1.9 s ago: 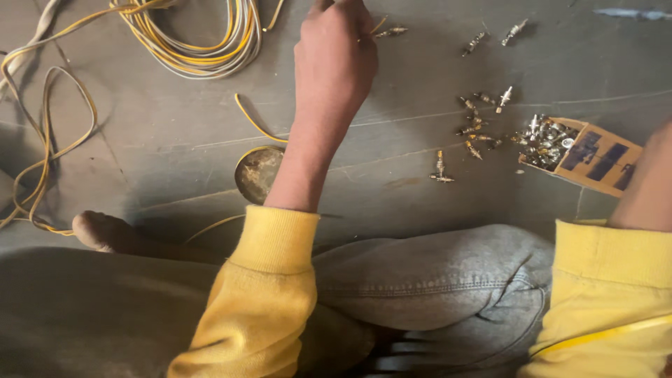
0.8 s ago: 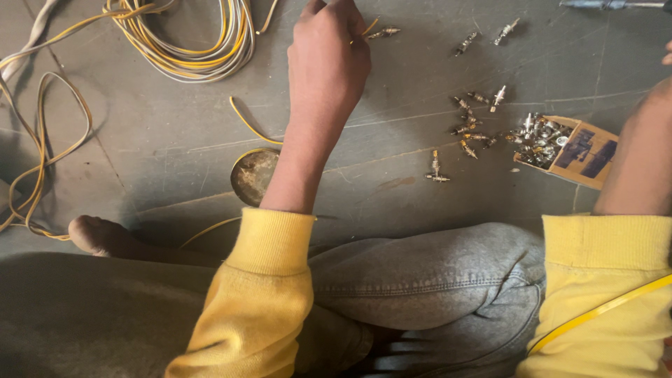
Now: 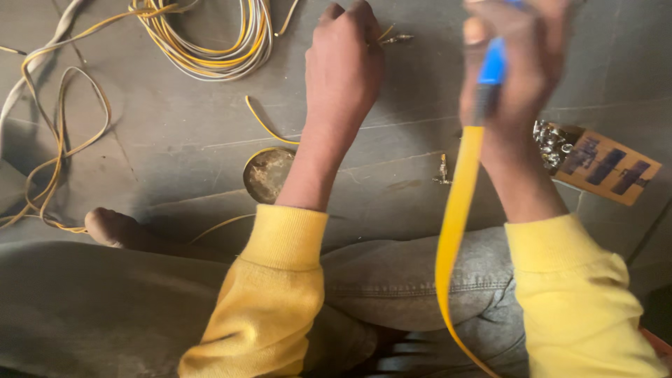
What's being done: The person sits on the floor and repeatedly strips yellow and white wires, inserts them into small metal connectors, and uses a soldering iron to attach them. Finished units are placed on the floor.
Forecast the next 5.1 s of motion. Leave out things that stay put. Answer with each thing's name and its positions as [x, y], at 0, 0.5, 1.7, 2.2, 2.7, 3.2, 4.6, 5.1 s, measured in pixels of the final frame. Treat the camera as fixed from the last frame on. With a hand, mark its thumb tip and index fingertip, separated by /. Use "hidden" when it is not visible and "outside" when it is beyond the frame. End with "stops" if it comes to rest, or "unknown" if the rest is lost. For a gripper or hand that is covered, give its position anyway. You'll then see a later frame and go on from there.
blue soldering iron: [498, 50] [437, 42] [437, 54] [455, 52] [589, 38] [529, 44] [514, 50] [509, 56]
short yellow and white wire: [294, 143] [294, 143] [296, 143] [300, 141] [302, 135] [306, 134] [309, 130] [308, 128]
left hand: [366, 38]/[367, 31] [375, 41]/[368, 35] [382, 50]/[378, 48] stops
right hand: [476, 28]/[477, 11] [418, 55]/[412, 39] [416, 63]/[420, 46] [438, 45]/[437, 23] [549, 68]/[563, 51] [544, 49]/[548, 40] [531, 44]/[521, 51] [520, 46]/[523, 43]

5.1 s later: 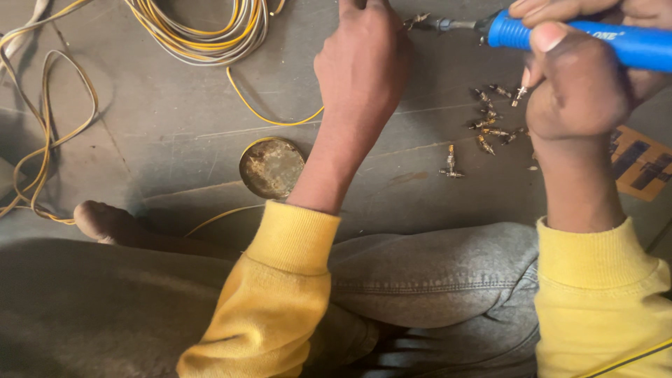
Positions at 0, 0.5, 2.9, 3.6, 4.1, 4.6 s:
short yellow and white wire: [313, 118] [313, 116] [306, 117] [290, 100] [308, 87] [299, 102]
left hand: [390, 32]/[384, 30] [391, 29]/[385, 32] [381, 30]/[375, 26] [353, 18]/[355, 5] [384, 10]/outside [372, 29]/[368, 19]

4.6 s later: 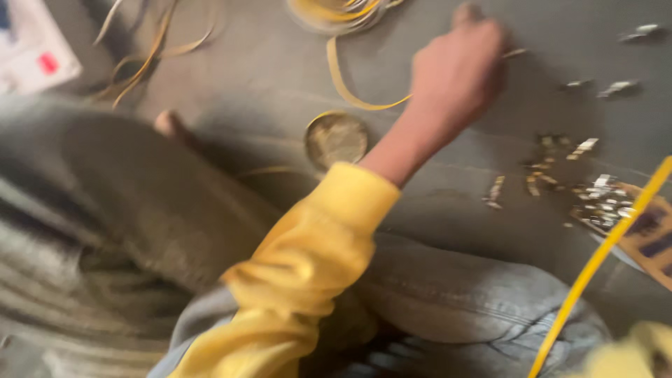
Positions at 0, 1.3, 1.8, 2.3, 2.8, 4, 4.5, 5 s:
short yellow and white wire: [397, 103] [397, 122] [399, 119] [400, 123] [587, 74] [616, 65] [604, 34] [619, 6]
small metal connector: [514, 53] [520, 74] [513, 80] [532, 77] [615, 70] [643, 69] [638, 24] hidden
left hand: [486, 65]/[485, 56] [490, 61]/[493, 53] [491, 65]/[494, 53] [498, 69]/[503, 57] [551, 68]/[583, 40] [597, 62]/[595, 56] [586, 36]/[584, 29] outside
right hand: [627, 62]/[631, 45] [534, 81]/[536, 71] [527, 82]/[527, 78] [538, 83]/[547, 65] [616, 80]/[654, 78] [640, 81]/[663, 87] [640, 66]/[650, 48] outside/[603, 18]

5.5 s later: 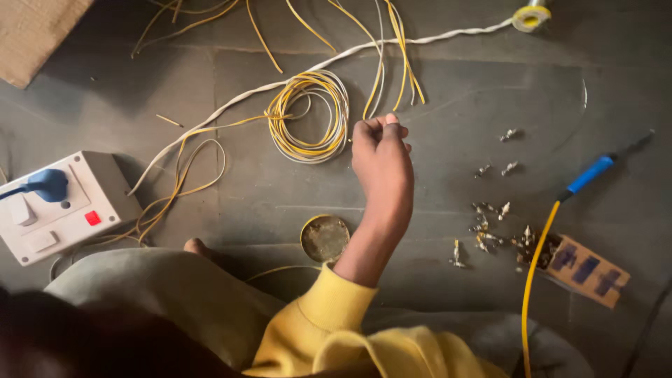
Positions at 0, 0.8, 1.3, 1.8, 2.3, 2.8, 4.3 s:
short yellow and white wire: [379, 55] [442, 2] [535, 124] [531, 361] [596, 352] [478, 220] [404, 90]
left hand: [389, 114]/[393, 123] [411, 27]/[398, 19] [431, 102]/[436, 93] [467, 212]/[448, 193] [528, 170]/[518, 166] [443, 126]/[446, 115] [373, 71]/[379, 68]
right hand: [401, 154]/[389, 148] [506, 185]/[497, 179] [487, 193]/[468, 185] [488, 215]/[463, 202] [489, 201]/[459, 200] [459, 194]/[441, 186] [405, 168]/[407, 167]

